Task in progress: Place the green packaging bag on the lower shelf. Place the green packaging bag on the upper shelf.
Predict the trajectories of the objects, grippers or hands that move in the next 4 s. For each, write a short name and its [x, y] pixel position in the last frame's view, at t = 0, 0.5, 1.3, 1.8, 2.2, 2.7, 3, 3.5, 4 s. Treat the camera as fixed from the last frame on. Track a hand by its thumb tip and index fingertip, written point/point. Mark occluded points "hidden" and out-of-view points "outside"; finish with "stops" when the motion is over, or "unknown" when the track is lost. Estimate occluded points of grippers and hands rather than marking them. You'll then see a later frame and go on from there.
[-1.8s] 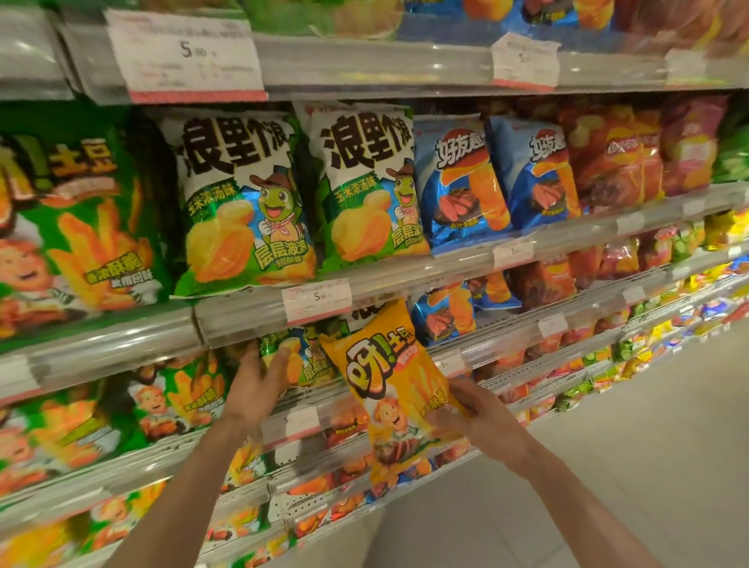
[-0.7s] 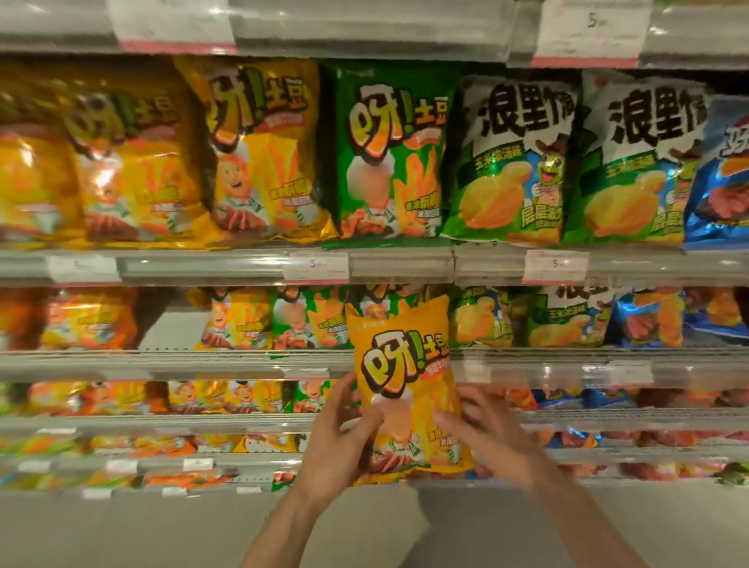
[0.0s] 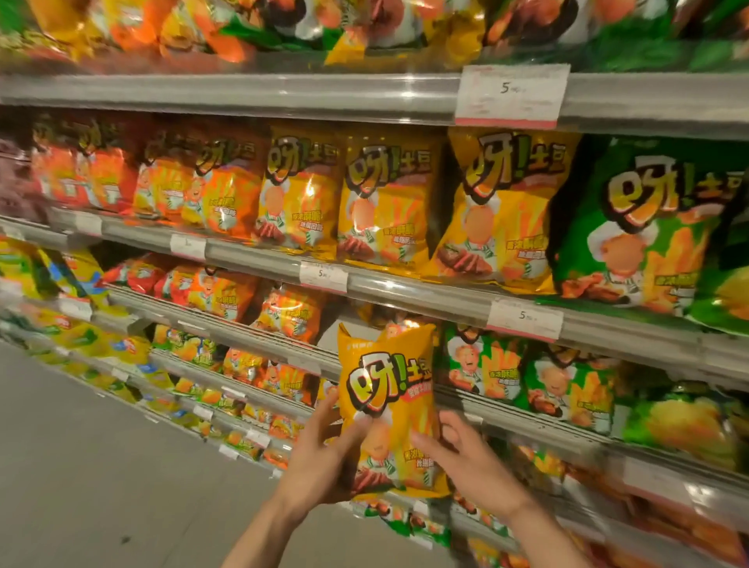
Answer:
yellow potato stick bag: [391, 408] [323, 356] [341, 328] stops
left hand: [376, 417]/[360, 385] [283, 344]/[282, 326] [276, 321]/[278, 299] [280, 332]/[282, 309] [273, 325]/[274, 309] [220, 311]/[229, 300] [180, 263]/[184, 245] [82, 158]/[89, 135] [80, 29]/outside
right hand: [411, 432]/[416, 413] [321, 359]/[325, 359] [343, 316]/[348, 322] [327, 340]/[355, 311] [335, 330]/[354, 328] [296, 337]/[293, 336] [236, 285]/[225, 283] [145, 181]/[147, 171] [202, 25]/outside

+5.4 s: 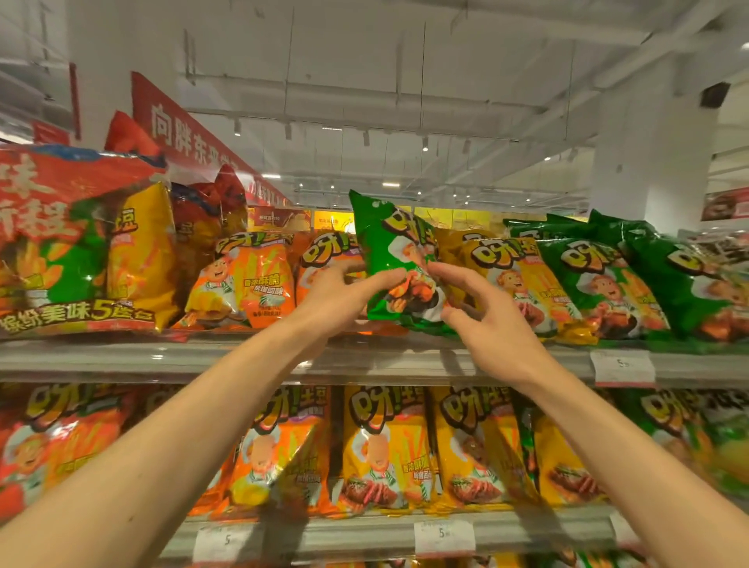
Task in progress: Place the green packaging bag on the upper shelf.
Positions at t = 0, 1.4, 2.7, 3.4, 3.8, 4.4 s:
green potato stick bag: [404, 265] [417, 412] [533, 487] [517, 484] [553, 460] [568, 435]
yellow potato stick bag: [571, 457] [571, 457] [571, 457] [599, 446] [703, 483] [722, 493]
left hand: [404, 275]/[387, 271] [404, 478]/[387, 429] [571, 506]/[511, 479] [535, 492]/[481, 467] [567, 468]/[542, 466] [575, 429]/[539, 427]
right hand: [444, 310]/[427, 264] [462, 450]/[465, 418] [614, 444]/[630, 428] [621, 429]/[625, 413] outside/[725, 454] outside

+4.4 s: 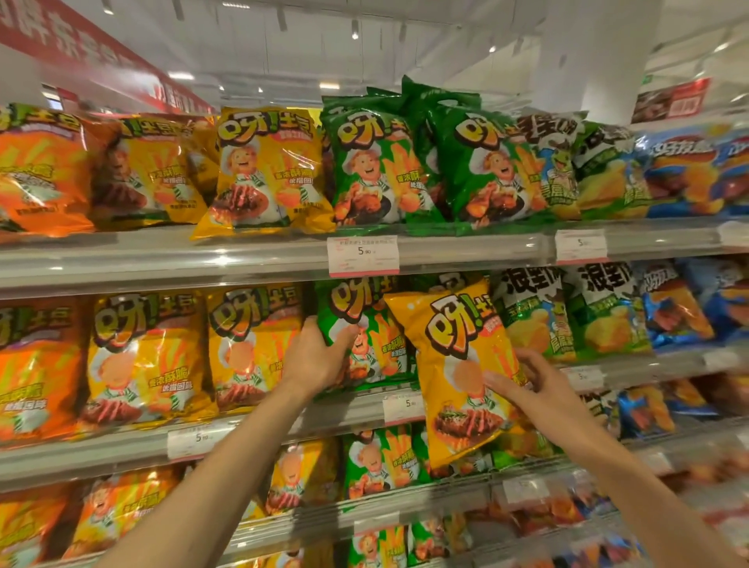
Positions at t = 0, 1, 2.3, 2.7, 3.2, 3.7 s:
green potato stick bag: [363, 331] [338, 339] stops
yellow potato stick bag: [460, 369] [407, 395] [20, 91] [145, 151] [158, 169] [130, 171]
left hand: [354, 325]/[331, 327] [395, 415]/[372, 364] outside [0, 215]/[6, 170] outside/[0, 168] outside/[9, 178]
right hand: [491, 377]/[497, 348] [430, 405]/[439, 372] outside/[97, 87] [146, 134]/[205, 114] [152, 152]/[208, 146] [87, 175]/[153, 129]

